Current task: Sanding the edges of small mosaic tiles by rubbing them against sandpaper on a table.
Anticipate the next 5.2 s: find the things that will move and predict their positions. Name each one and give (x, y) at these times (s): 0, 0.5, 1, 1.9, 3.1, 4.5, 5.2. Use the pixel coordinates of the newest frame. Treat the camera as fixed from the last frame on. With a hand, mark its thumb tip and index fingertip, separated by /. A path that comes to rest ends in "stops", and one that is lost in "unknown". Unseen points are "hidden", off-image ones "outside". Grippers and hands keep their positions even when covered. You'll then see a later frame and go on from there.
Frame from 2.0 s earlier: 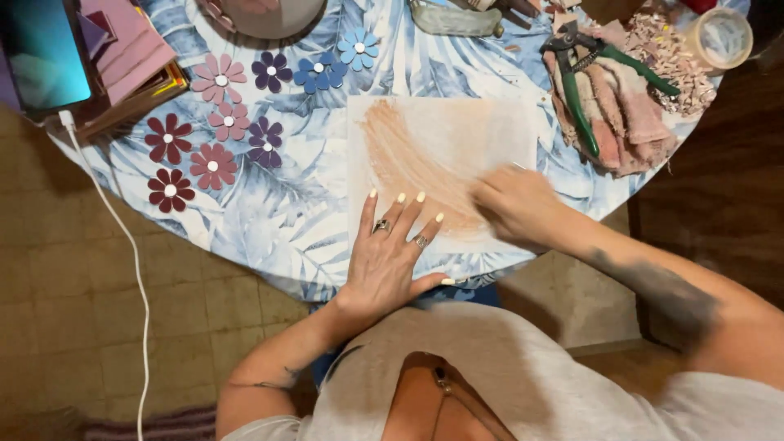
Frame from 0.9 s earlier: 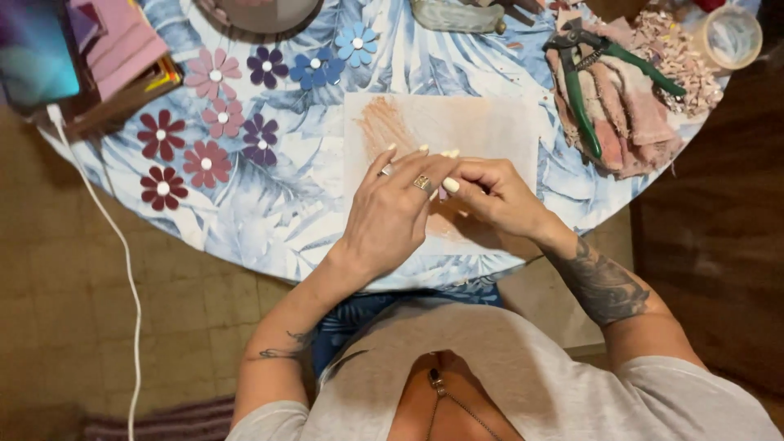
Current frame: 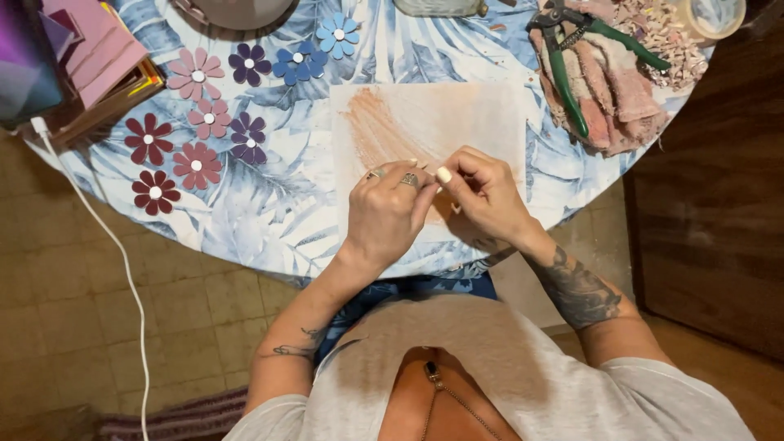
small pink mosaic tile: (437, 181) (434, 157) (427, 172) (422, 177) (433, 192) hidden hidden
left hand: (436, 187)/(428, 185) (388, 193)/(382, 181) (425, 198)/(409, 160) (425, 191)/(414, 175) (437, 202)/(427, 183) (450, 275)/(432, 212) (449, 278)/(432, 212)
right hand: (438, 170)/(442, 185) (445, 162)/(442, 153) (429, 168)/(436, 145) (429, 184)/(427, 180) (432, 187)/(429, 205) (384, 138)/(394, 133) (384, 137)/(393, 132)

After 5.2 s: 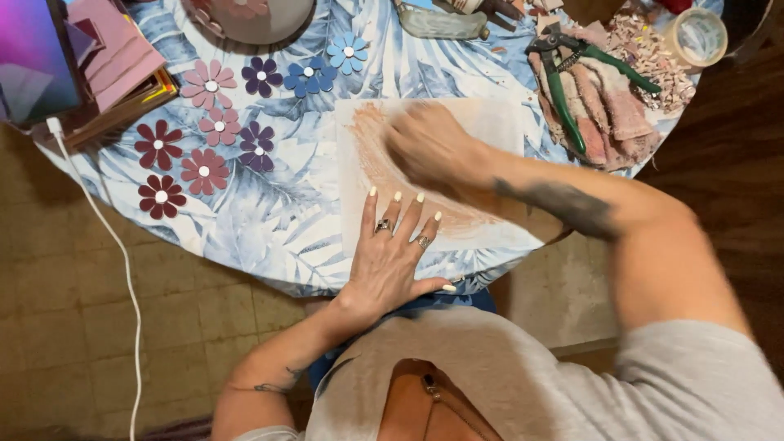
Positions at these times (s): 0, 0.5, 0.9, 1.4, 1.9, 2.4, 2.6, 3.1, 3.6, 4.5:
small pink mosaic tile: hidden hidden hidden (483, 187) (458, 192) (449, 209) hidden hidden hidden (451, 185)
left hand: (452, 287)/(436, 221) (449, 289)/(435, 220) (452, 290)/(438, 219) (453, 298)/(437, 223) (431, 209)/(436, 175) (446, 227)/(445, 194) (437, 272)/(429, 231) (434, 284)/(430, 231) (433, 287)/(427, 234) (443, 251)/(427, 211)
right hand: (390, 147)/(398, 143) (484, 217)/(491, 212) (388, 143)/(396, 138) (490, 187)/(491, 195) (464, 187)/(471, 206) (453, 204)/(460, 216) (482, 217)/(491, 217) (397, 146)/(400, 159) (398, 180)/(406, 178) (455, 182)/(455, 198)

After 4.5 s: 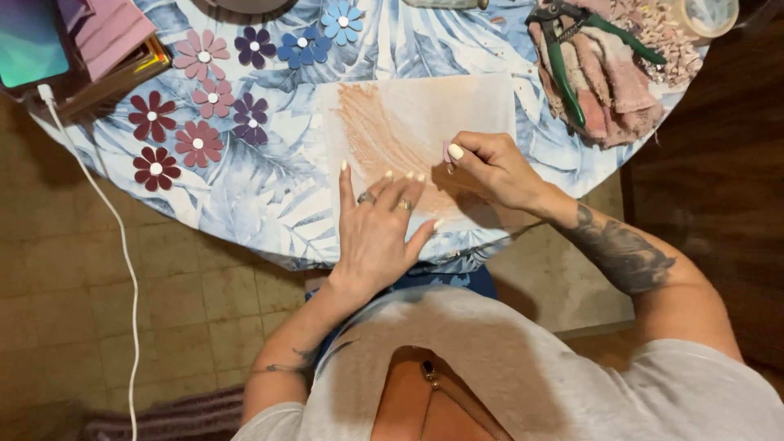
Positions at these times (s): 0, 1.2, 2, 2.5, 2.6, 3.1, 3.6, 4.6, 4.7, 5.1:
small pink mosaic tile: (447, 154) hidden (439, 173) hidden hidden hidden hidden hidden hidden hidden
left hand: (437, 221)/(422, 181) (425, 247)/(420, 203) (437, 184)/(438, 166) (437, 239)/(426, 197) (438, 243)/(425, 198) (438, 252)/(426, 200) stops
right hand: (450, 151)/(451, 168) (424, 179)/(433, 177) (440, 169)/(446, 192) (478, 200)/(478, 192) (447, 191)/(450, 186) (434, 187)/(445, 183) (378, 130)/(388, 124) (461, 157)/(470, 152) (417, 125)/(436, 131) (406, 152)/(419, 150)

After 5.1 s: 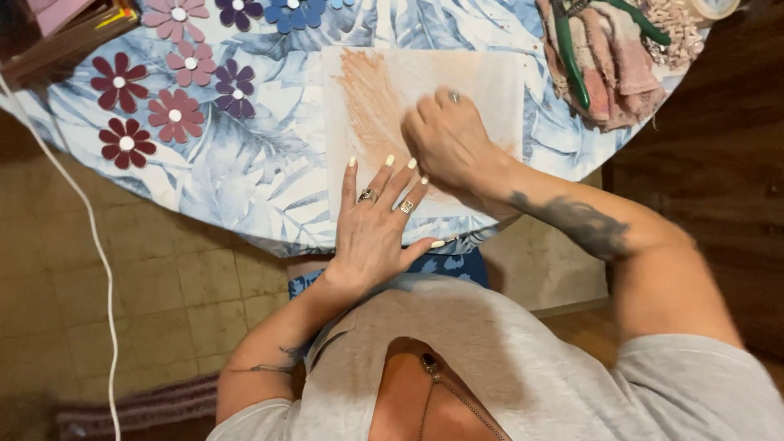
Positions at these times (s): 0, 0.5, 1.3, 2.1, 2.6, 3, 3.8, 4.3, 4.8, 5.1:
left hand: (437, 239)/(425, 183) (439, 242)/(425, 182) (437, 243)/(426, 184) (440, 247)/(427, 185) (439, 176)/(435, 139) (445, 172)/(451, 149) (435, 228)/(421, 184) (438, 239)/(420, 185) (451, 235)/(422, 184) (426, 184)/(421, 147)
right hand: (407, 130)/(420, 128) (444, 186)/(449, 171) (497, 192)/(495, 183) (522, 176)/(514, 174) (456, 146)/(453, 166) (451, 161)/(452, 179) (462, 182)/(474, 181) (396, 117)/(411, 129) (476, 149)/(480, 151) (445, 163)/(456, 178)

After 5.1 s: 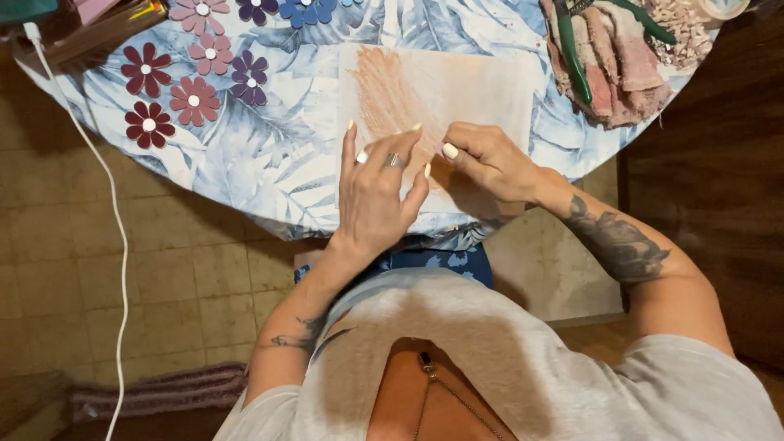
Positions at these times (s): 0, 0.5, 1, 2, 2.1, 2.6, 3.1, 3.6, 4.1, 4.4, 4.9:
small pink mosaic tile: (441, 151) (438, 155) (400, 171) (418, 156) (424, 153) (425, 156) (421, 162) (431, 158) (440, 154) (445, 151) (422, 160)
left hand: (424, 170)/(419, 132) (429, 163)/(431, 158) (374, 155)/(376, 155) (422, 172)/(407, 140) (422, 169)/(408, 141) (422, 160)/(420, 154) (419, 166)/(416, 155) (415, 231)/(411, 192) (418, 234)/(411, 192) (417, 223)/(408, 185) (419, 174)/(418, 153)
right hand: (442, 150)/(454, 166) (441, 150)/(449, 171) (424, 169)/(428, 163) (424, 150)/(426, 139) (430, 141)/(429, 139) (430, 148)/(428, 154) (426, 157)/(428, 181) (363, 103)/(383, 115) (465, 202)/(471, 195) (455, 151)/(461, 157) (426, 156)/(430, 181)

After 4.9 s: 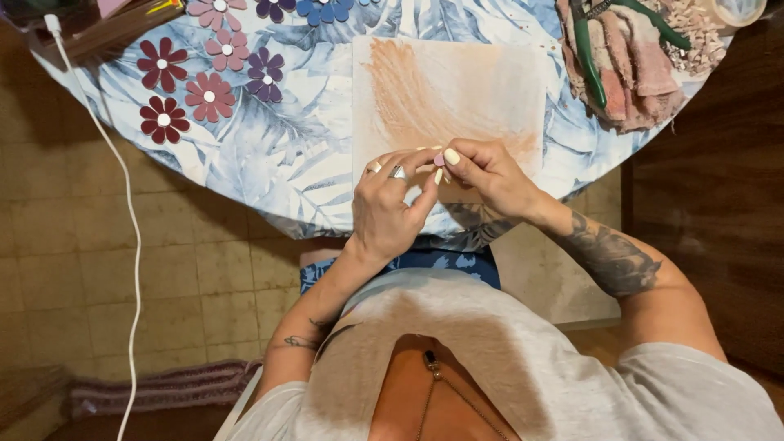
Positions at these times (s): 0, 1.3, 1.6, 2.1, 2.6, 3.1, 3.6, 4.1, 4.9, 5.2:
small pink mosaic tile: (440, 159) hidden hidden hidden hidden (450, 143) (452, 146) (448, 152) (445, 163) (444, 167)
left hand: (436, 173)/(436, 152) (419, 244)/(409, 195) (422, 244)/(413, 197) (422, 242)/(413, 196) (425, 244)/(413, 196) (435, 167)/(442, 131) (436, 161)/(450, 129) (439, 176)/(447, 141) (414, 229)/(410, 197) (422, 201)/(414, 162)
right hand: (443, 155)/(445, 180) (375, 108)/(387, 122) (497, 204)/(502, 200) (443, 188)/(449, 173) (469, 200)/(460, 196) (455, 150)/(445, 167) (456, 148)/(443, 165) (451, 153)/(448, 168) (494, 201)/(495, 192) (452, 171)/(461, 177)

